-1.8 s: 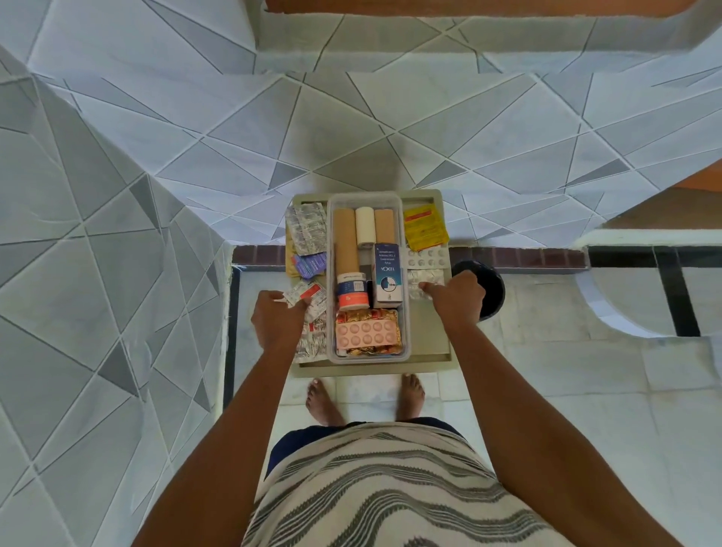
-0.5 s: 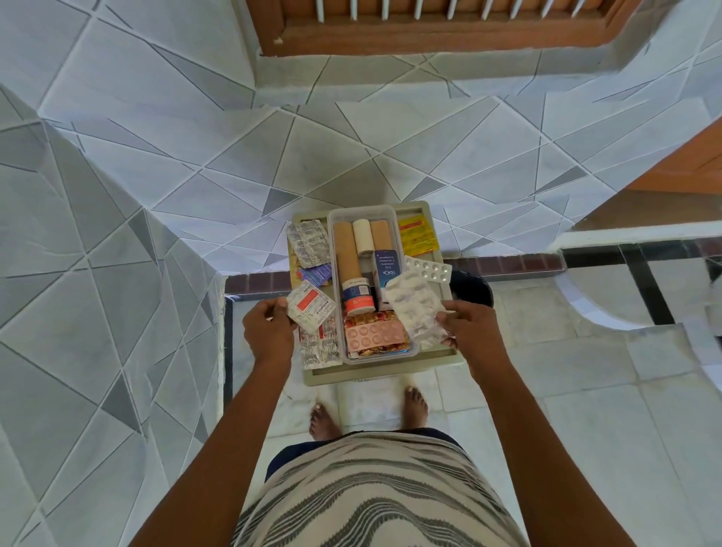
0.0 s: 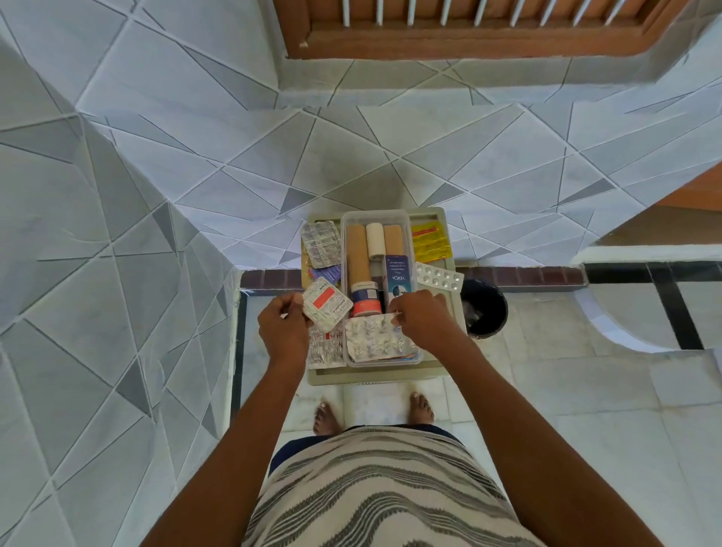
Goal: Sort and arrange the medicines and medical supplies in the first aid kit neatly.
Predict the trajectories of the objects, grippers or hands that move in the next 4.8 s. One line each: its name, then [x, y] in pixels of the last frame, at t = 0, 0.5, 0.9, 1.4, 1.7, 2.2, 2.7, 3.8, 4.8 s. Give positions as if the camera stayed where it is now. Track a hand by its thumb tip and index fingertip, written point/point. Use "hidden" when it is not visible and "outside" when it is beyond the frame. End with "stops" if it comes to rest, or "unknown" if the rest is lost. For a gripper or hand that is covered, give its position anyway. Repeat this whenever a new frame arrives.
small white blister pack with red label: [326, 303] [341, 304] [339, 306] [364, 296] [377, 262] [363, 264] [364, 265] [364, 265] hidden
silver printed blister pack: [322, 244] [322, 244] [322, 244] [322, 244] [322, 244] [322, 244] [322, 240] [317, 232] [366, 250]
yellow medicine packet: [430, 241] [430, 241] [430, 241] [430, 241] [430, 241] [430, 241] [426, 230] [447, 225] [418, 241]
left hand: [296, 297]/[302, 298] [314, 295]/[315, 293] [314, 296]/[313, 294] [340, 283]/[341, 282] [345, 260]/[344, 255] [343, 264]/[338, 258] [321, 243]/[307, 239] [310, 236]/[307, 234] [368, 257]/[345, 234]
right hand: [400, 315]/[388, 308] [378, 352]/[375, 332] [375, 352]/[359, 332] [380, 298]/[379, 292] [386, 270]/[392, 260] [365, 266]/[375, 265] [412, 233]/[417, 239] [459, 222]/[462, 227] [427, 239]/[443, 231]

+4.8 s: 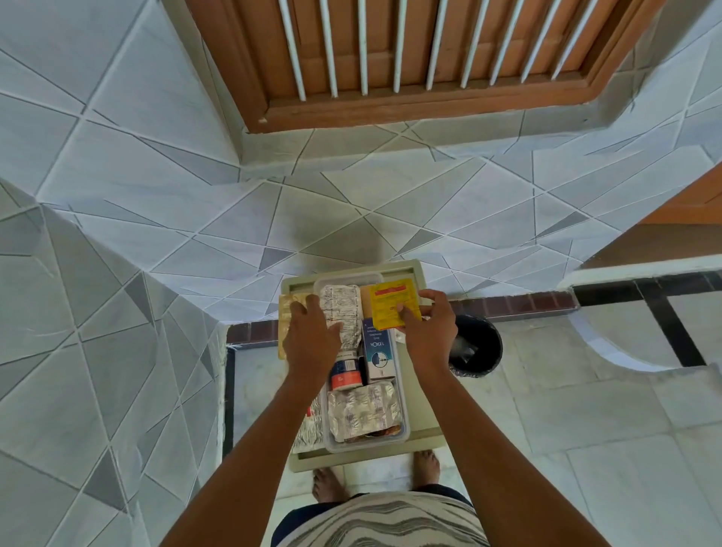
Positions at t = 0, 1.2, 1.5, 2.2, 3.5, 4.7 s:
narrow strip of white pills: [422, 337] [422, 337] [422, 337] [411, 331] [389, 331] [366, 290]
yellow medicine packet: [394, 303] [357, 306] [358, 304] [360, 307] [360, 307] hidden
gold blister pack: [288, 318] [288, 318] [288, 318] [295, 311] [310, 320] [349, 317]
left hand: [343, 326]/[317, 304] [334, 347]/[335, 304] [338, 339]/[333, 303] [292, 315]/[275, 316] [304, 322]/[284, 307] [332, 328]/[338, 304]
right hand: [401, 305]/[417, 295] [351, 327]/[376, 314] [354, 325]/[357, 306] [414, 345]/[425, 320] [386, 339]/[392, 319] [377, 309]/[377, 300]

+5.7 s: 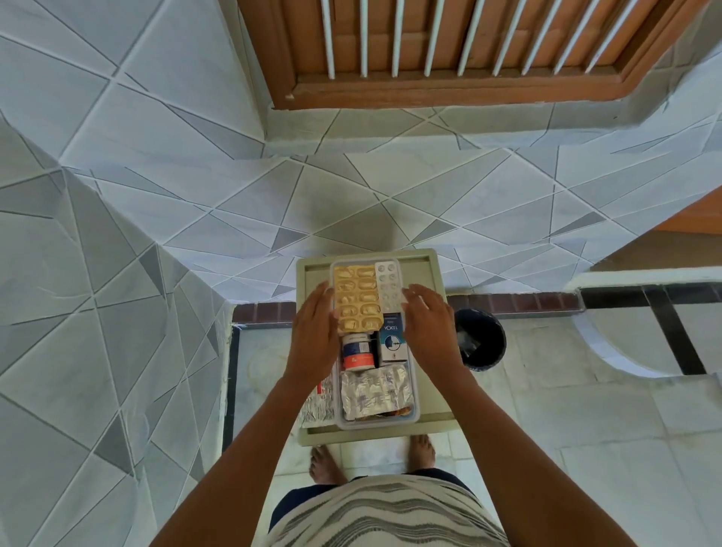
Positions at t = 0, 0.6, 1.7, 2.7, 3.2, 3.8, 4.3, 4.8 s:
small purple blister pack: hidden [313, 319] [239, 380] [360, 396] [374, 424] [371, 423] [376, 420] [381, 423]
silver blister pack with red stripe: [318, 403] [318, 403] [298, 404] [406, 381] [403, 384] [395, 393] [394, 388] [403, 391]
left hand: [337, 310]/[333, 288] [326, 324]/[306, 313] [250, 369]/[246, 377] [352, 371]/[350, 367] [360, 390]/[363, 389] [379, 417]/[370, 381] [383, 410]/[369, 376] [401, 403]/[379, 374]
right hand: [407, 313]/[405, 294] [386, 354]/[394, 339] [327, 394]/[306, 374] [406, 352]/[403, 332] [392, 354]/[388, 333] [383, 366]/[382, 341] [384, 381]/[391, 343] [402, 366]/[410, 360]

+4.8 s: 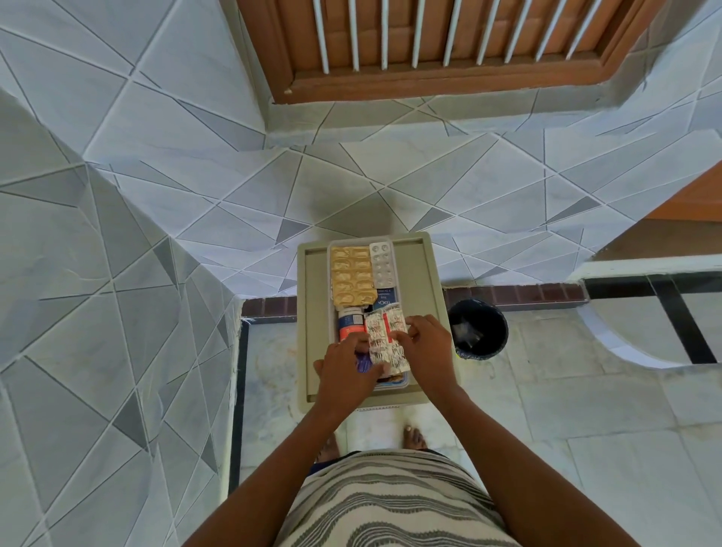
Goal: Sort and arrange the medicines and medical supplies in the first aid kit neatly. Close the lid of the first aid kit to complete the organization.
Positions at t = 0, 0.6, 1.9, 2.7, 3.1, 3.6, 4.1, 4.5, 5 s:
small purple blister pack: [363, 362] hidden [340, 350] [340, 350] [340, 350] [340, 350] hidden hidden hidden
silver blister pack with red stripe: [387, 341] [386, 335] [371, 334] [371, 334] [371, 334] [371, 334] hidden hidden hidden
gray lid with green first aid label: hidden hidden hidden [411, 296] [420, 275] [390, 282] [376, 312] [363, 315] [364, 311]
clear plastic first aid box: [368, 314] [368, 314] [366, 312] [344, 310] [366, 314] [368, 318] [368, 318] hidden hidden
left hand: [391, 365]/[372, 341] [373, 356]/[366, 333] [336, 323]/[328, 329] [310, 321]/[307, 333] [332, 322]/[329, 330] [377, 278]/[372, 275] [351, 286]/[351, 283] [328, 291]/[333, 303] [328, 292]/[332, 306]
right hand: [394, 334]/[401, 328] [389, 338]/[400, 314] [407, 338]/[408, 340] [437, 308]/[437, 313] [451, 308]/[446, 305] [403, 327]/[407, 317] [419, 328]/[417, 333] [407, 327]/[407, 337] [403, 323]/[407, 336]

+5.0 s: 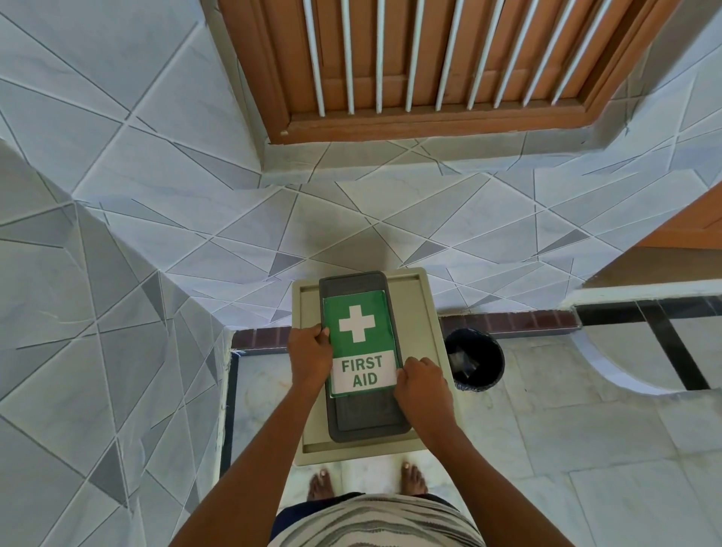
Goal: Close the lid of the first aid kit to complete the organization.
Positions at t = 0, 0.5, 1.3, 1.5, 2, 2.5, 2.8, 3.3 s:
left hand: [325, 334]/[329, 348] [309, 285]/[315, 302] [319, 264]/[323, 286] [316, 297]/[322, 324] [317, 316]/[325, 344] [324, 367]/[335, 391] [325, 391]/[333, 410] [330, 381]/[334, 392]
right hand: [403, 367]/[407, 380] [391, 279]/[393, 292] [379, 260]/[383, 289] [387, 295]/[388, 325] [389, 307]/[392, 340] [401, 357]/[403, 394] [401, 377]/[406, 408] [409, 374]/[407, 404]

